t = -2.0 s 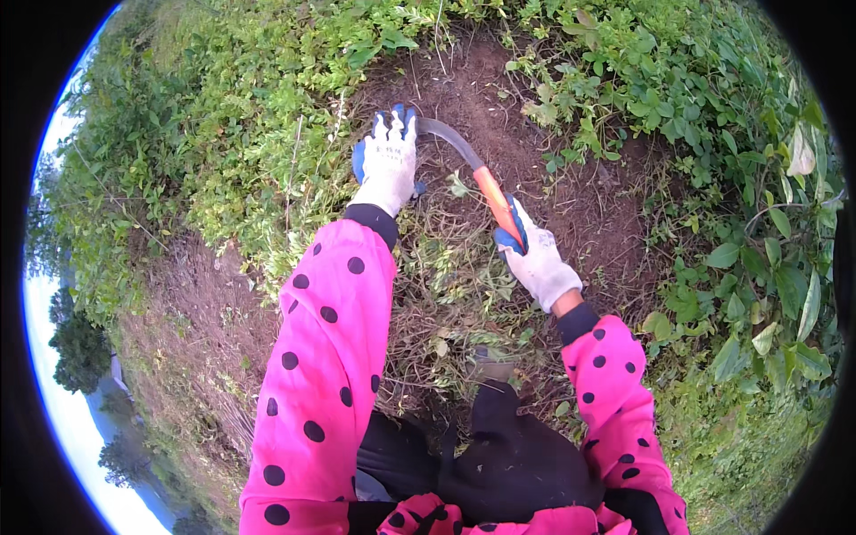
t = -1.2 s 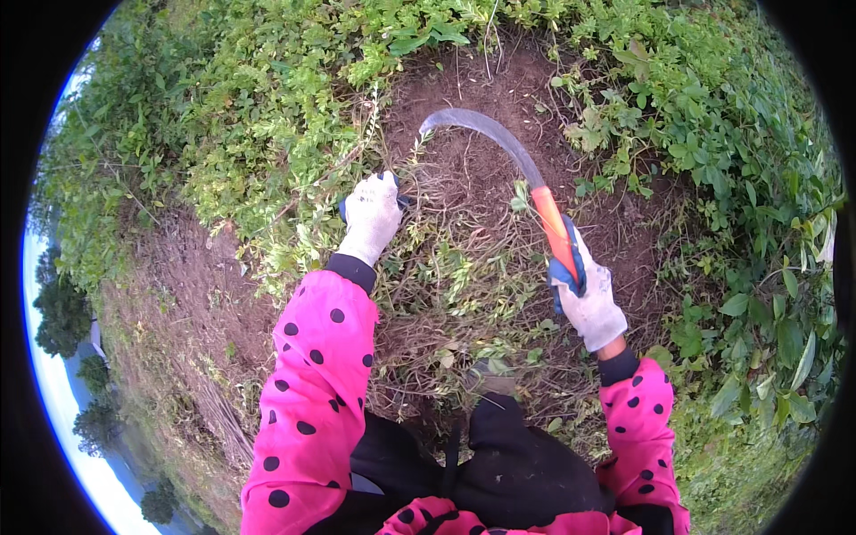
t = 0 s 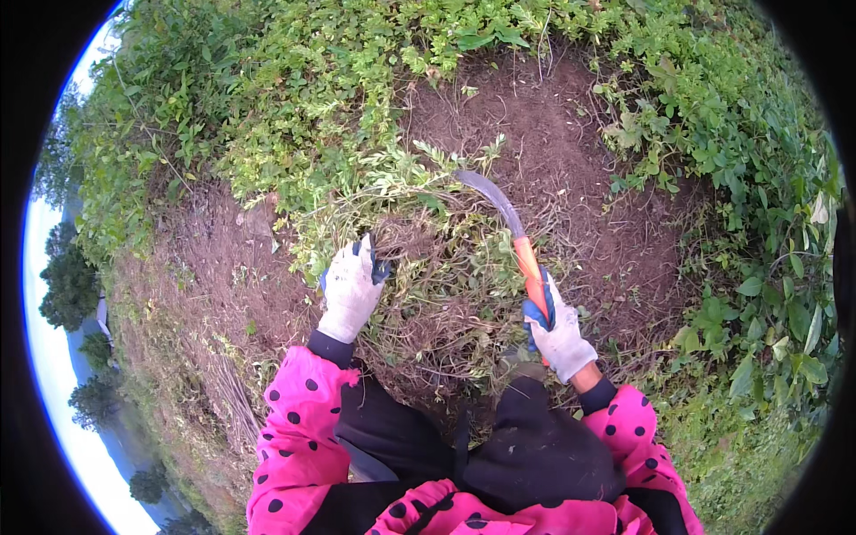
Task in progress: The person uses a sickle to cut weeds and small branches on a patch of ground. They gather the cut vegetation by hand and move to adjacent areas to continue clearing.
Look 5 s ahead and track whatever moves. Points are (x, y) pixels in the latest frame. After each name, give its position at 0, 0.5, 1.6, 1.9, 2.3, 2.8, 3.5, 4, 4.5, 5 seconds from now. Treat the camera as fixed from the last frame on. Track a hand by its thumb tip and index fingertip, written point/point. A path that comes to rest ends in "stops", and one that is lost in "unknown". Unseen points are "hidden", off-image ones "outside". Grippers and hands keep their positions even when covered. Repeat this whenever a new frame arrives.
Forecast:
sickle with orange handle: (522, 242) (507, 223) (522, 250) (450, 153) (445, 257) (424, 157) (486, 210) (564, 300) (526, 194) (555, 249)
tangled bundle of weeds and roots: (421, 267) (449, 268) (422, 300) (419, 326) (410, 317) (434, 300) (426, 301) (443, 314) (463, 294) (451, 303)
left hand: (382, 272)/(366, 233) (435, 175)/(400, 146) (388, 312)/(373, 289) (397, 338)/(380, 303) (377, 187)/(335, 160) (389, 202)/(383, 202) (392, 277)/(380, 252) (414, 216)/(384, 169) (443, 197)/(438, 192) (446, 277)/(441, 235)
right hand: (528, 309)/(546, 270) (514, 295)/(529, 259) (524, 296)/(535, 257) (467, 224)/(470, 198) (468, 329)/(471, 289) (464, 199)/(461, 161) (529, 261)/(524, 219) (564, 370)/(577, 333) (548, 263)/(559, 216) (560, 322)/(574, 286)

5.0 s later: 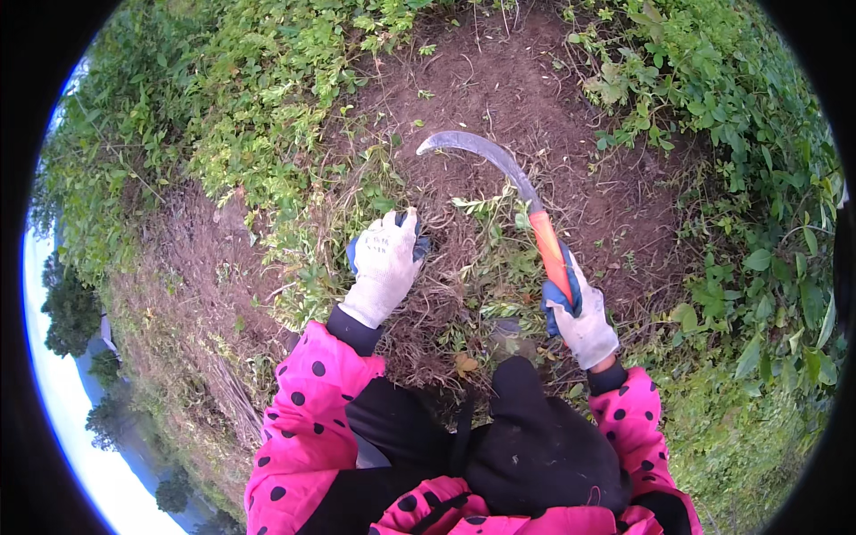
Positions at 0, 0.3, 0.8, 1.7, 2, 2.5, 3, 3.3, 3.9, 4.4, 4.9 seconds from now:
sickle with orange handle: (538, 215) (493, 155) (537, 249) (449, 206) (455, 184) (495, 307) (423, 179) (412, 155) (618, 262) (606, 243) (638, 328)
tangled bundle of weeds and roots: (428, 281) (405, 279) (392, 295) (394, 305) (403, 292) (414, 324) (411, 314) (416, 297) (451, 299) (458, 290) (404, 310)
left hand: (420, 253)/(410, 208) (381, 197)/(345, 167) (354, 249)/(347, 232) (378, 210)/(325, 149) (365, 228)/(344, 211) (372, 359)/(368, 334) (372, 340)/(362, 312) (376, 175)/(356, 186) (456, 213)/(442, 170) (505, 230)/(489, 197) (440, 342)/(440, 301)
right hand: (548, 296)/(561, 254) (516, 232)/(527, 191) (564, 314)/(569, 274) (475, 276)/(484, 234) (477, 259)/(488, 215) (533, 374)/(527, 328) (490, 233)/(478, 182) (473, 200)/(459, 154) (610, 338)/(620, 299) (602, 315)/(626, 280) (609, 394)/(621, 370)

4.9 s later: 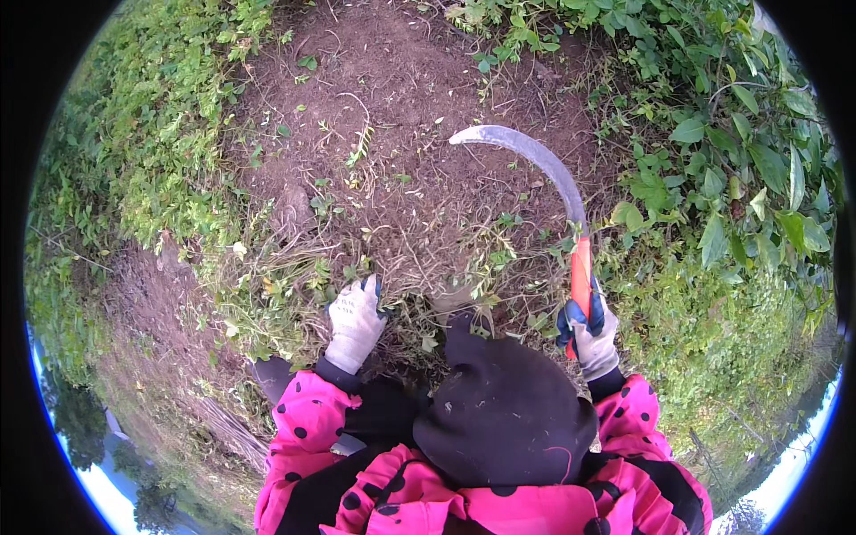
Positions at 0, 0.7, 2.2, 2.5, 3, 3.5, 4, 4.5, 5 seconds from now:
sickle with orange handle: (580, 241) (554, 275) (528, 245) (544, 242) (508, 213) (497, 196) (428, 103) outside hidden
tangled bundle of weeds and roots: (348, 294) (282, 308) (282, 308) (282, 308) (240, 306) (211, 364) (184, 373) stops
left hand: (384, 313)/(370, 274) (461, 260)/(465, 204) (421, 251)/(357, 211) (394, 249)/(391, 232) (270, 311)/(262, 301) (251, 400)/(232, 392) (252, 397)/(243, 389) (242, 392)/(240, 393) unknown
right hand: (570, 316)/(577, 288) (549, 328)/(569, 297) (535, 310)/(547, 276) (545, 304)/(556, 272) (518, 283)/(530, 245) (513, 280)/(525, 238) (458, 248)/(488, 168) (453, 26)/(459, 23) outside

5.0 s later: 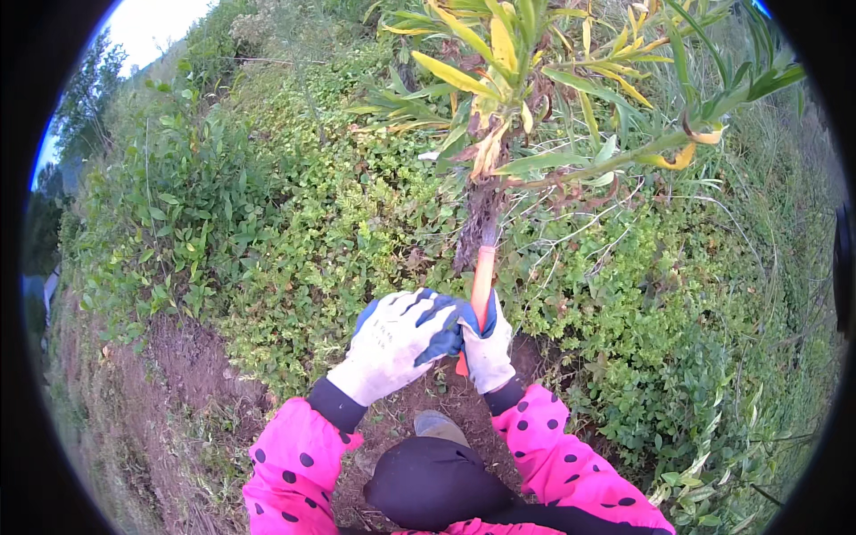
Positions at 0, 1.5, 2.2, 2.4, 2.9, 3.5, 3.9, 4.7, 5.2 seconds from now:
sickle with orange handle: (487, 249) (486, 305) (502, 324) (462, 336) (421, 366) (261, 429) (354, 396) (565, 366) (558, 323)
tall woody weed stalk with yellowish leaves: (492, 154) (307, 324) (268, 411) (245, 422) (242, 436) (150, 506) (178, 490) (196, 435) (196, 435)
left hand: (439, 348)/(458, 307) (302, 337)/(290, 320) (309, 420)/(301, 398) (325, 424)/(298, 406) (325, 405)/(337, 400) (188, 495)/(190, 484) (194, 504)/(198, 511) (519, 338)/(533, 320) (538, 348)/(564, 327)
right hand: (463, 311)/(487, 283) (493, 333)/(489, 340) (507, 361)/(507, 355) (465, 375)/(467, 363) (436, 400)/(432, 371) (291, 456)/(278, 431) (385, 422)/(365, 394) (551, 395)/(554, 371) (545, 365)/(561, 349)

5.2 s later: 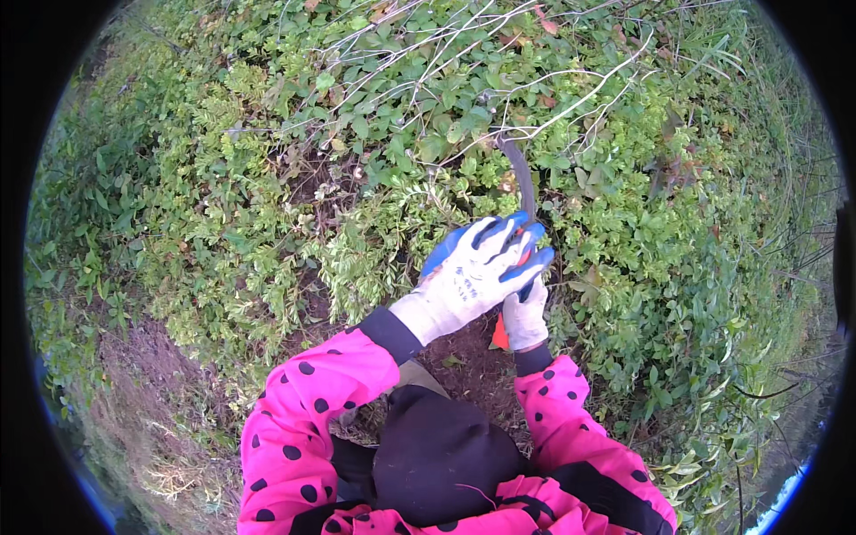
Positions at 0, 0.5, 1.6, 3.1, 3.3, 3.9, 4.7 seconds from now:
sickle with orange handle: (527, 221) (518, 296) (499, 267) (480, 167) (502, 234) (491, 202) (422, 243)
bunch of leafy green weeds: (428, 207) (439, 213) (423, 209) (413, 195) (397, 225) (393, 233) (373, 247)
left hand: (500, 273)/(537, 246) (428, 219)/(430, 214) (413, 180)/(419, 174) (387, 156)/(389, 125) (374, 201)/(383, 171) (362, 242)/(374, 195) (375, 266)/(366, 221)
right hand: (513, 281)/(533, 256) (500, 333)/(519, 310) (489, 319)/(507, 287) (489, 228)/(499, 196) (502, 282)/(511, 248) (488, 265)/(490, 225) (449, 292)/(437, 282)

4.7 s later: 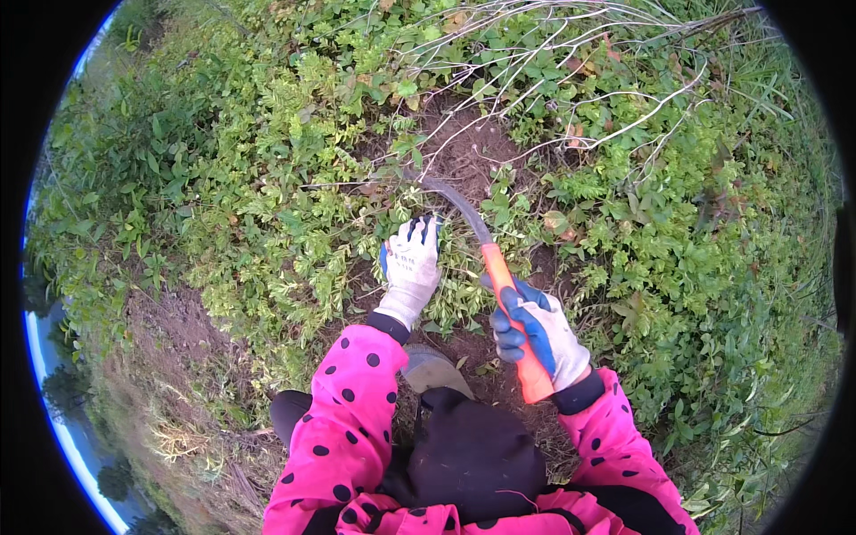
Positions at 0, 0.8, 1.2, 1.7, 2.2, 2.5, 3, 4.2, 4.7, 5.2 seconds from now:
sickle with orange handle: (490, 247) (540, 336) (575, 271) (585, 348) (548, 259) (551, 336) (581, 326) (547, 282) (520, 292) (542, 310)
bunch of leafy green weeds: (435, 247) (435, 236) (457, 234) (449, 271) (452, 257) (439, 274) (430, 268) (430, 268) (408, 262) (350, 280)
left hand: (433, 266)/(431, 221) (524, 207)/(511, 169) (521, 231)/(516, 186) (423, 346)/(435, 312) (479, 256)/(448, 192) (446, 281)/(444, 252) (423, 345)/(413, 287) (448, 306)/(429, 246) (440, 260)/(435, 234) (304, 329)/(293, 300)
right hand: (509, 298)/(498, 287) (537, 395)/(556, 358) (560, 334)/(585, 304) (561, 397)/(589, 365) (546, 317)/(559, 279) (534, 375)/(553, 348) (559, 370)/(580, 342) (529, 338)/(550, 308) (520, 343)/(538, 312) (533, 360)/(549, 327)

